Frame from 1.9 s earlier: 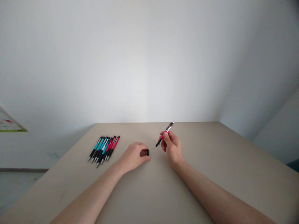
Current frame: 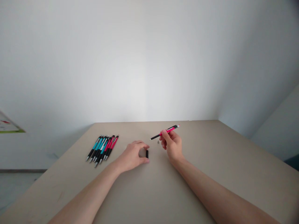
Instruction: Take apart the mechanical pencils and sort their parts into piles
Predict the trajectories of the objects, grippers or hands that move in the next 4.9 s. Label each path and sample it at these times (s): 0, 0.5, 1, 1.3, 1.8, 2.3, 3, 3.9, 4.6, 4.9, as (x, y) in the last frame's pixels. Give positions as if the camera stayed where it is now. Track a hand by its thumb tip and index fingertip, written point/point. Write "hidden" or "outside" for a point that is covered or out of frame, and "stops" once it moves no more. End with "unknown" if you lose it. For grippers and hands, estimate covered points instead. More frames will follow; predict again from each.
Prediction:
pink pen barrel with black top: (169, 130) (169, 130) (161, 136) stops
slim black pen tube: (156, 137) (156, 137) (147, 143) stops
left hand: (149, 161)/(151, 150) (148, 161)/(151, 148) (148, 145)/(145, 148) (146, 145)/(143, 154) (147, 143)/(145, 149) (147, 143)/(144, 149) (146, 141)/(145, 152) (149, 145)/(149, 148) (148, 145)/(149, 153) (148, 146)/(149, 152)
right hand: (164, 130)/(162, 136) (163, 130)/(162, 136) (153, 138)/(154, 143) (152, 139)/(154, 146) (154, 137)/(155, 140) (153, 138)/(154, 136) stops

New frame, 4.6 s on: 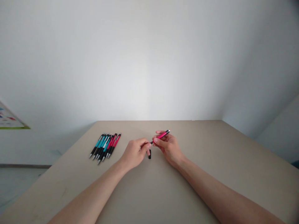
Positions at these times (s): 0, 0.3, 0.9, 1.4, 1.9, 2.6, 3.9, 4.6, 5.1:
pink pen barrel with black top: (162, 136) (161, 136) (163, 133) (163, 133) (171, 131) (152, 136) (133, 137) (131, 136) (131, 136)
thin white pen refill: hidden hidden (153, 140) (153, 142) (156, 139) (154, 159) (163, 167) hidden hidden
left hand: (150, 144)/(151, 152) (150, 144)/(151, 151) (149, 143)/(149, 153) (152, 145)/(152, 148) (149, 144)/(149, 150) (147, 138)/(148, 141) (134, 130)/(134, 131) (131, 129)/(131, 130) (131, 128)/(130, 129)
right hand: (155, 139)/(157, 133) (155, 140)/(156, 133) (157, 137)/(158, 132) (156, 138)/(157, 133) (163, 132)/(166, 129) (151, 144)/(148, 139) (149, 152)/(145, 151) (144, 169)/(129, 171) (142, 176)/(129, 174)

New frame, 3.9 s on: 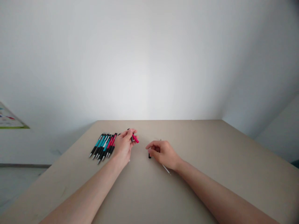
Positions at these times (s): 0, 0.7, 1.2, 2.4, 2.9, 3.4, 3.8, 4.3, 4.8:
thin white pen refill: (164, 167) hidden hidden (185, 162) (185, 162) (185, 162) (185, 162) (180, 157) (179, 157)
small white plastic piece: hidden (132, 164) (131, 163) (168, 139) (167, 144) (161, 145) stops
right hand: (150, 151)/(146, 151) (145, 169)/(130, 170) (143, 175)/(129, 174) (171, 139)/(166, 140) (171, 142)/(167, 144) (164, 145)/(160, 145) (164, 145)/(161, 146) (164, 140)/(167, 142) (172, 142)/(172, 140)

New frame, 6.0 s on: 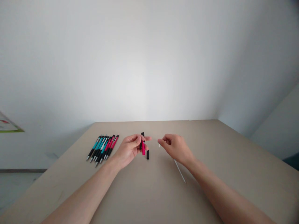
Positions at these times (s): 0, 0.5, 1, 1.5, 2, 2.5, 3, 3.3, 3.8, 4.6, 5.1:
pink pen barrel with black top: (143, 144) (149, 149) (150, 145) (168, 132) (176, 142) (171, 144) stops
left hand: (143, 137)/(143, 141) (149, 143)/(149, 150) (151, 145)/(150, 146) stops
right hand: (160, 140)/(163, 147) (155, 137)/(152, 141) (153, 145)/(151, 139) (170, 129)/(168, 127) (175, 137)/(175, 137) (170, 138)/(173, 141) (173, 139)/(173, 142) (172, 143)/(174, 144) (170, 142)/(173, 145) (176, 158)/(178, 159) (173, 146)/(175, 150)

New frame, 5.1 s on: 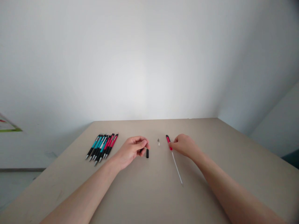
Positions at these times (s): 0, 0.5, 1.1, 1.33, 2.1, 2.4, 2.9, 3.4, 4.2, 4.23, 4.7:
slim black pen tube: (142, 149) (142, 150) (142, 149) (142, 149) (150, 147) (151, 144) (149, 144) (148, 141) (146, 138) (146, 138) (147, 142)
thin white pen refill: (177, 167) (177, 167) (178, 169) (178, 169) (179, 173) stops
small metal spring: hidden hidden hidden hidden hidden hidden hidden hidden (153, 140) (154, 140) (162, 133)
left hand: (148, 142)/(149, 146) (149, 142)/(149, 145) (148, 142)/(149, 145) (149, 142)/(149, 145) (151, 148)/(154, 142) (151, 146)/(153, 146) (148, 141)/(150, 142) (147, 138)/(149, 140) (143, 136)/(144, 136) (143, 135)/(144, 136) (145, 136)/(146, 139)
right hand: (173, 144)/(175, 148) (172, 142)/(174, 146) (176, 155)/(178, 156) (176, 155)/(178, 157) (155, 148)/(150, 145) (156, 143)/(155, 145) (154, 148)/(152, 148) (153, 145)/(152, 144) (157, 141)/(156, 145) (157, 141)/(156, 145) (166, 135)/(164, 137)

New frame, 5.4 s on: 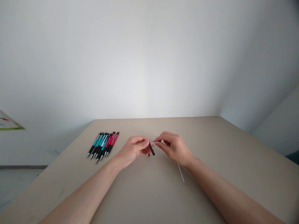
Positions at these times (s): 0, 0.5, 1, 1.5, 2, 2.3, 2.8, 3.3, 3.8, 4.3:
small metal spring: (153, 142) (157, 146) (154, 150) (154, 149) (155, 148) (155, 148) (155, 148) hidden hidden hidden
right hand: (156, 142)/(155, 144) (160, 146)/(160, 149) (158, 152)/(155, 148) (155, 150)/(154, 149) (156, 149)/(156, 147) (157, 149)/(156, 147) (156, 141)/(156, 145) (152, 147)/(151, 151) (152, 150)/(150, 140) (151, 154)/(149, 139)

